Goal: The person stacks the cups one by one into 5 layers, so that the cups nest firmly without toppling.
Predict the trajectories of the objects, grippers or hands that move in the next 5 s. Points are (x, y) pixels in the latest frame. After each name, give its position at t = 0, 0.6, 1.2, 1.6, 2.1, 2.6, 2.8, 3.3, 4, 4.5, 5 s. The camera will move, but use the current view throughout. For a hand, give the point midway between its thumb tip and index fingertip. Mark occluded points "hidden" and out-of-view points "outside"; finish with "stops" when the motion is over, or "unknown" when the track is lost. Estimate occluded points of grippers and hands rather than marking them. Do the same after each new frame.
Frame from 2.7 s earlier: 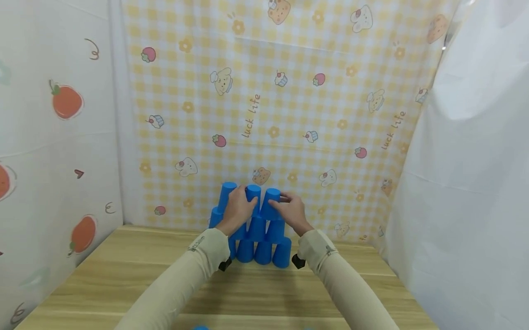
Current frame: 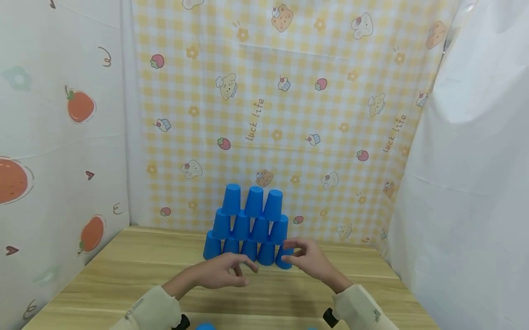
blue plastic cup: (206, 327) (206, 327) (215, 324) (234, 318) (240, 308) (241, 301) (240, 301) (240, 300) (239, 300) (241, 281) (243, 257)
blue plastic cup: hidden hidden hidden hidden (279, 327) (268, 313) (268, 309) (267, 302) (265, 295) (267, 277) (269, 257)
left hand: (250, 280) (231, 321) outside (235, 313) (243, 299) (246, 291) (245, 292) (244, 296) (240, 298) (242, 277) (241, 250)
right hand: (279, 251) (274, 282) (278, 325) outside outside (266, 311) (265, 305) (266, 297) (265, 292) (267, 273) (269, 254)

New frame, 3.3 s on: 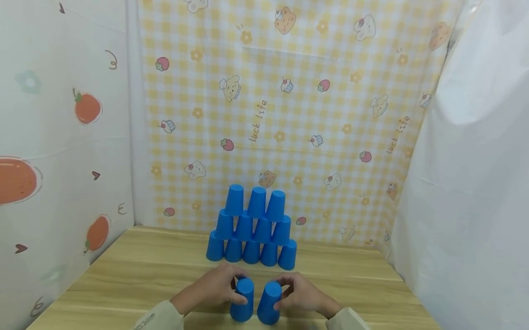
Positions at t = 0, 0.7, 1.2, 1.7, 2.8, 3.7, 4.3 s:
blue plastic cup: (243, 300) (242, 300) (243, 281) (246, 257) (245, 214) (245, 189) (246, 177)
blue plastic cup: (269, 303) (267, 296) (270, 277) (272, 257) (278, 221) (277, 201) (278, 182)
left hand: (247, 296) (243, 298) (245, 277) (243, 251) (240, 207) (241, 181) (242, 169)
right hand: (268, 298) (268, 292) (269, 273) (272, 254) (278, 215) (277, 195) (278, 178)

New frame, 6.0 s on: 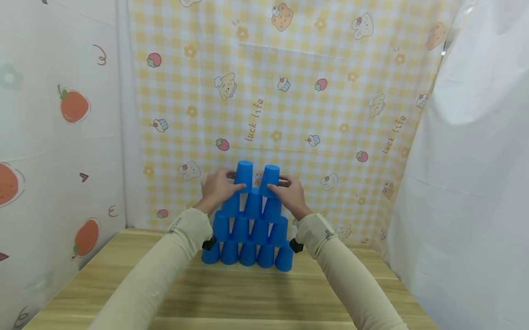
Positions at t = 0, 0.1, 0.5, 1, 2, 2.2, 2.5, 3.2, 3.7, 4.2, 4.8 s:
blue plastic cup: outside outside outside outside outside outside hidden hidden hidden (308, 329) (295, 310)
left hand: (236, 178) (236, 178) (235, 180) (227, 187) (214, 217) (212, 219) (211, 223) (208, 228) (206, 229) (207, 229) (212, 227)
right hand: (270, 180) (270, 181) (272, 182) (282, 192) (285, 250) (291, 267) (302, 287) outside outside outside (295, 300)

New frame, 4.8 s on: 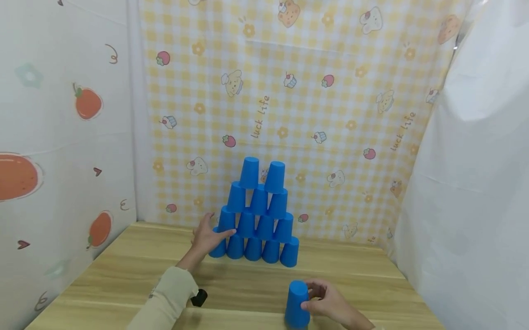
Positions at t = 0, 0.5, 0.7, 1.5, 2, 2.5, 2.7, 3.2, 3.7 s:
blue plastic cup: (298, 304) (293, 282) (292, 272) (283, 212) (273, 174) (268, 149) (267, 146) stops
left hand: (218, 222) (228, 221) (230, 220) (238, 217) (238, 217) (237, 219) (234, 221) (228, 221) (226, 216)
right hand: (298, 295) (293, 273) (291, 263) (285, 203) (274, 165) (270, 140) (269, 136) (266, 140) (284, 153)

